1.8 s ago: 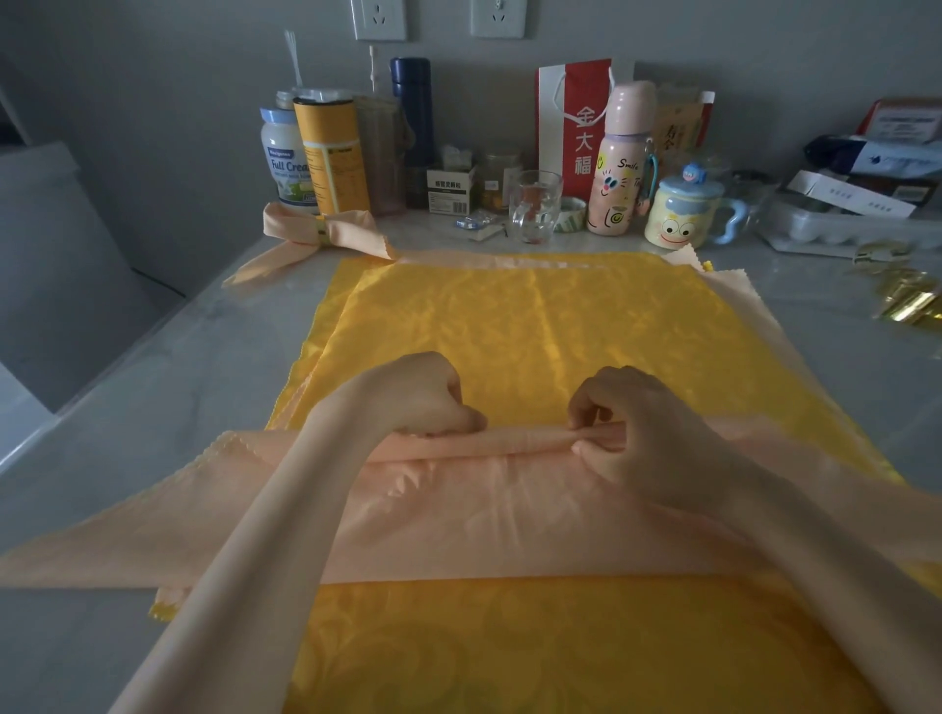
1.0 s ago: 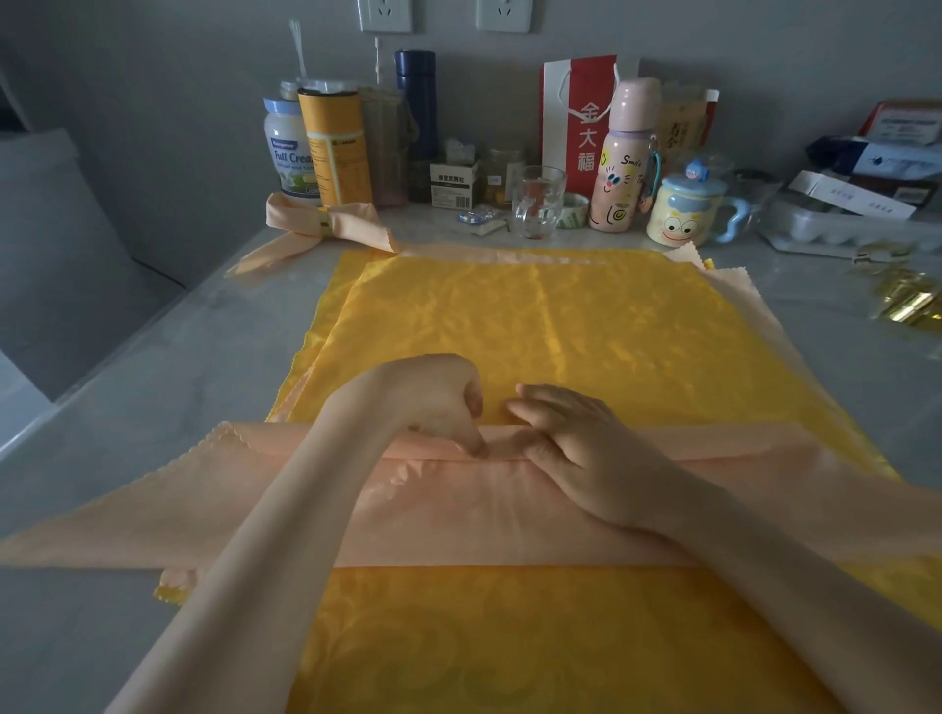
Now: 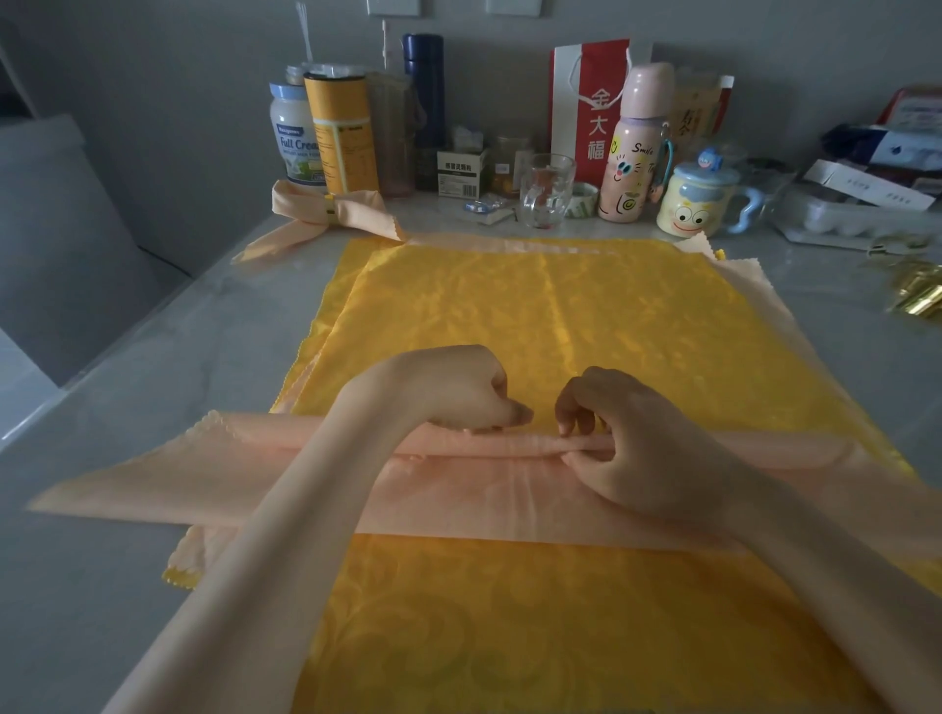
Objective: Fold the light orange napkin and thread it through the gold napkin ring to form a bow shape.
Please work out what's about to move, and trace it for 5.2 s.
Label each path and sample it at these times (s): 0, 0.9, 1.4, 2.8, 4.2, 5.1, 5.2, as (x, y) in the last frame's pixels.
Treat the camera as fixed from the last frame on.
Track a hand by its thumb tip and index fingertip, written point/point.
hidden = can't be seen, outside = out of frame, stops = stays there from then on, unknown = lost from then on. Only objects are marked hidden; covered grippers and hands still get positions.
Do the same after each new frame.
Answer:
light orange napkin: (508, 483) (517, 487) (545, 442) (554, 435) (549, 457) stops
left hand: (536, 410)/(497, 427) (521, 458)/(507, 435) (521, 403)/(521, 383) (522, 403)/(529, 389) (552, 451)/(500, 447) (527, 441)/(500, 436) (526, 443)/(494, 445)
right hand: (560, 449)/(562, 437) (531, 433)/(516, 402) (609, 421)/(598, 419) (598, 415)/(589, 423) (565, 409)/(571, 384) (548, 457)/(554, 449) (540, 463)/(551, 452)

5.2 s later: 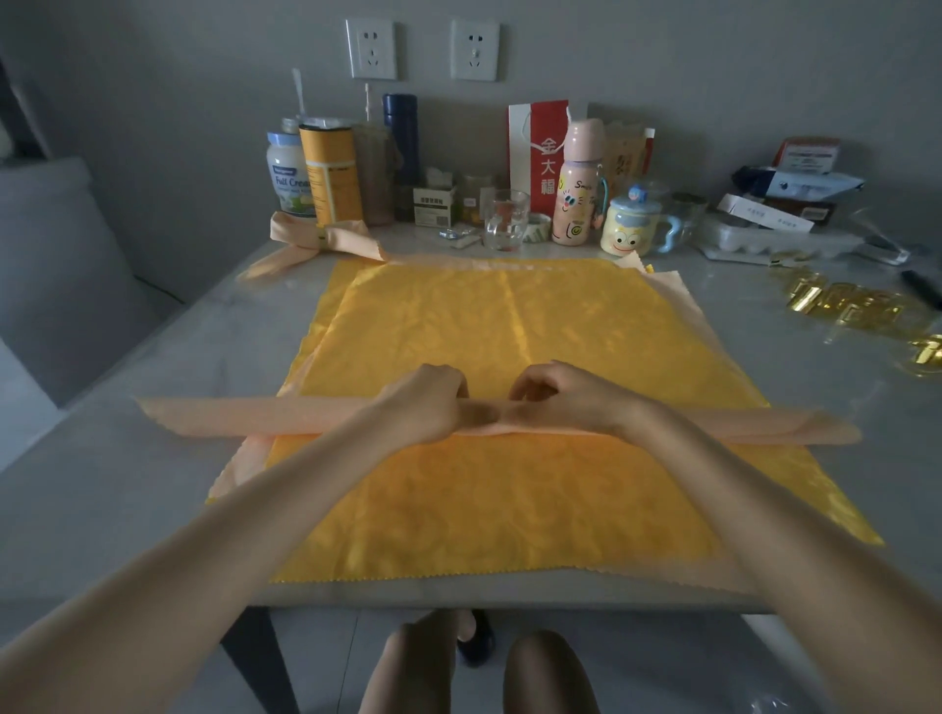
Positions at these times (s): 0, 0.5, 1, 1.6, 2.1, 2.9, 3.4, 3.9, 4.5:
light orange napkin: (497, 417) (504, 409) (495, 365) (550, 361) (528, 386) (503, 386) (497, 389) (480, 417) (508, 422)
left hand: (484, 406)/(459, 410) (472, 393)/(454, 400) (496, 355)/(452, 369) (558, 335)/(551, 383) (511, 380)/(521, 378) (456, 355)/(453, 356) (407, 367)/(382, 363) (410, 358)/(408, 368) (466, 366)/(453, 375)
right hand: (493, 412)/(503, 409) (535, 417)/(550, 408) (681, 398)/(703, 403) (690, 351)/(690, 347) (547, 355)/(550, 357) (516, 385)/(492, 349) (519, 385)/(491, 361) (511, 391)/(485, 382) (489, 369)/(515, 414)

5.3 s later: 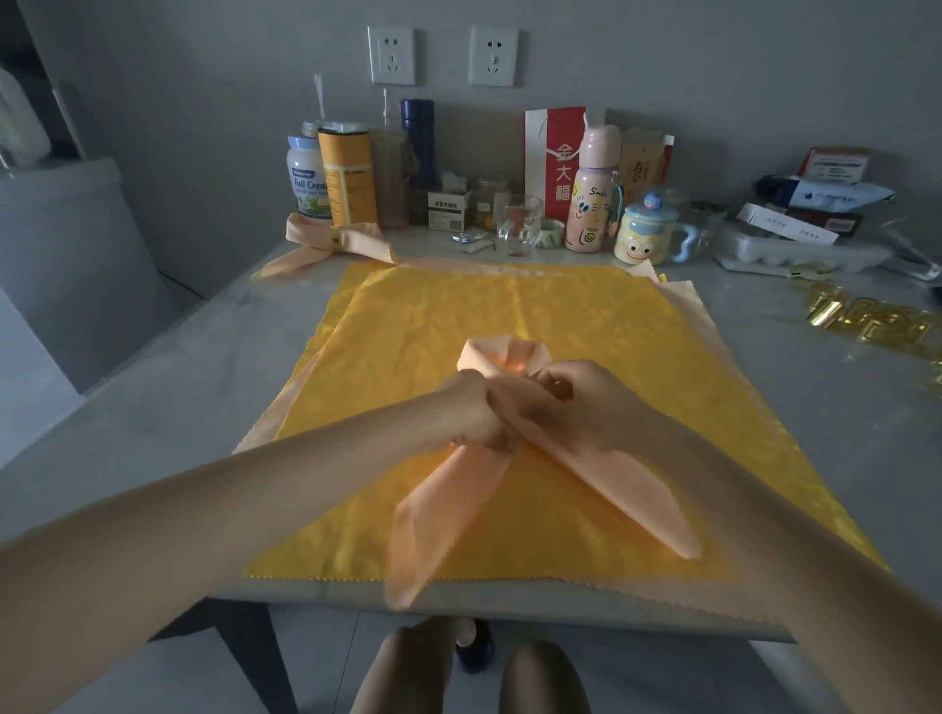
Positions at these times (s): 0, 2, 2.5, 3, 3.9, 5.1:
light orange napkin: (512, 420) (504, 359) (466, 351) (464, 354) (451, 349) (468, 349)
gold napkin ring: hidden (688, 323) (542, 358) (564, 377) (535, 366) (505, 348)
left hand: (519, 438)/(495, 425) (499, 345)/(499, 353) (498, 372)/(529, 354) (539, 387)/(555, 364) (520, 375)/(528, 337) (489, 371)/(500, 329)
right hand: (513, 397)/(543, 411) (692, 344)/(690, 347) (537, 359)/(536, 360) (557, 360)/(560, 364) (535, 366)/(540, 384) (541, 393)/(572, 419)

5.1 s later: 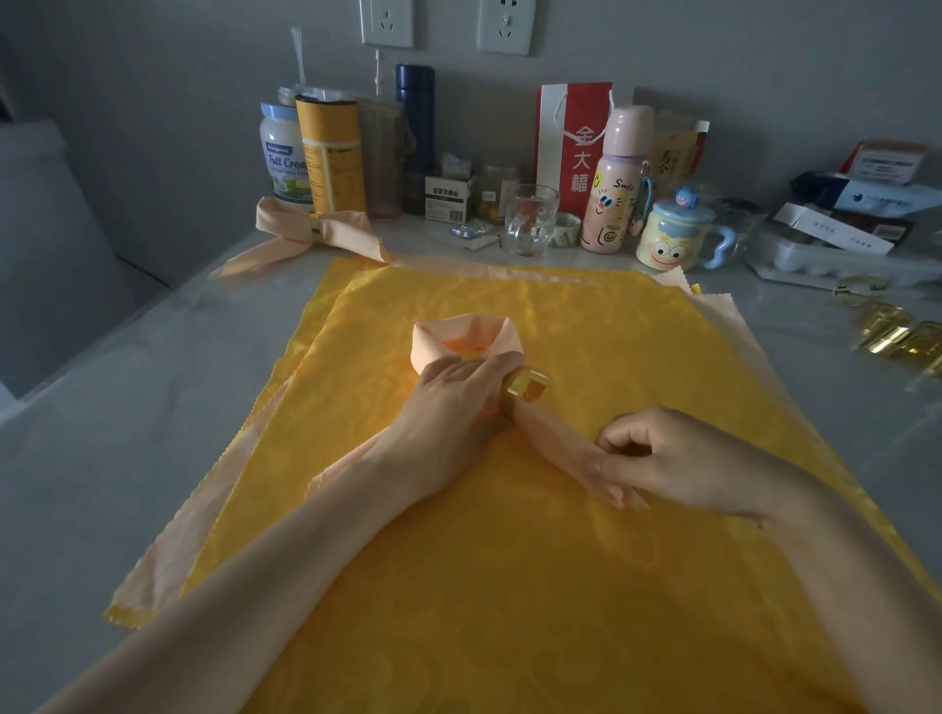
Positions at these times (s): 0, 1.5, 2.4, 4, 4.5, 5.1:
light orange napkin: (478, 390) (500, 412) (528, 406) (542, 342) (538, 341) (508, 355)
gold napkin ring: (524, 387) (514, 382) (531, 373) (542, 307) (541, 312) (512, 328)
left hand: (504, 417)/(518, 362) (474, 395)/(502, 322) (500, 368)/(519, 376) (544, 409)/(495, 319) (539, 328)/(534, 339) (486, 316)/(493, 352)
right hand: (575, 455)/(616, 494) (507, 384)/(507, 414) (533, 375)/(538, 405) unknown

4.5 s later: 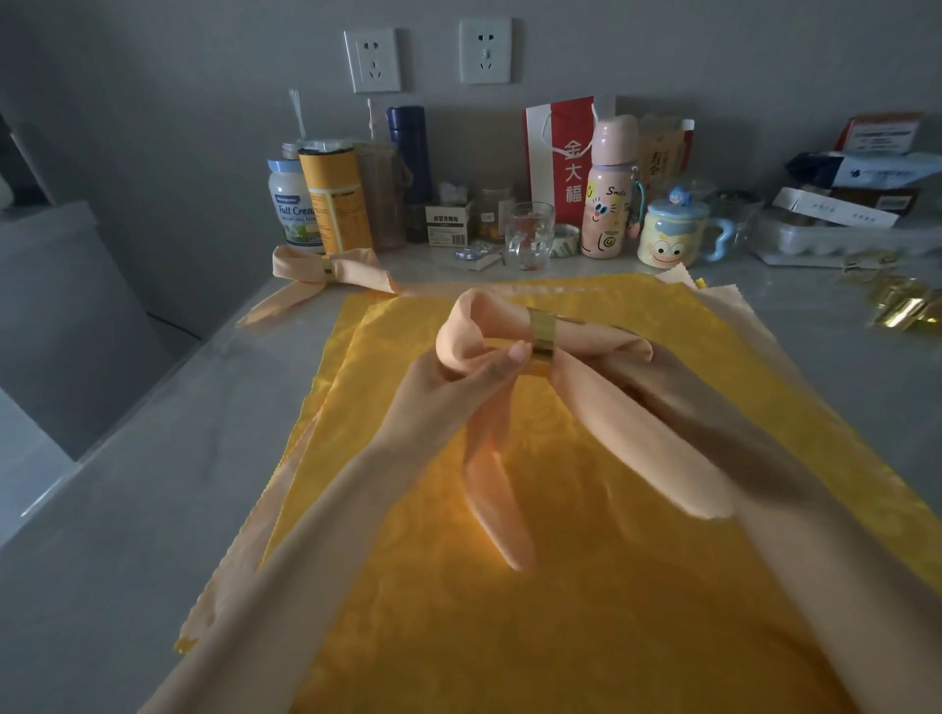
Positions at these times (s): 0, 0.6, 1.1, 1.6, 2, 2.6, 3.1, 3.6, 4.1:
light orange napkin: (542, 361) (518, 374) (515, 364) (524, 376) (536, 369) (518, 360) (508, 377) (473, 365) (512, 387)
gold napkin ring: (542, 334) (519, 349) (522, 339) (528, 355) (541, 350) (521, 343) (517, 359) (474, 343) (513, 366)
left hand: (540, 351)/(538, 358) (493, 340)/(504, 372) (485, 341)/(500, 363) (495, 349)/(508, 375) (496, 342)/(515, 370) (488, 328)/(500, 363) (476, 396)/(493, 390) (434, 358)/(441, 353) (469, 351)/(474, 369)

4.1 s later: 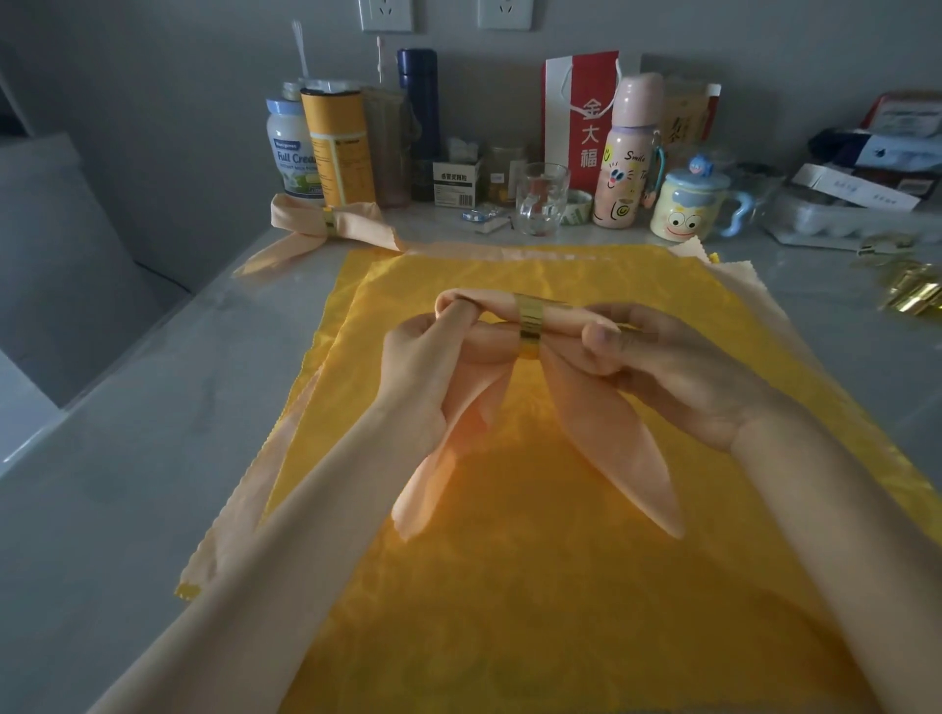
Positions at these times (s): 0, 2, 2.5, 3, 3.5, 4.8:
light orange napkin: (527, 346) (554, 365) (557, 368) (539, 329) (560, 335) (308, 314)
gold napkin ring: (530, 324) (554, 334) (564, 342) (537, 301) (559, 310) (293, 290)
left hand: (484, 307)/(488, 327) (595, 316)/(559, 321) (573, 349)/(569, 318) (529, 292)/(543, 312) (536, 304)/(529, 372) (268, 269)/(290, 312)
right hand: (573, 337)/(565, 323) (584, 322)/(559, 333) (593, 339)/(587, 332) (590, 296)/(533, 310) (580, 296)/(551, 304) (286, 290)/(306, 309)

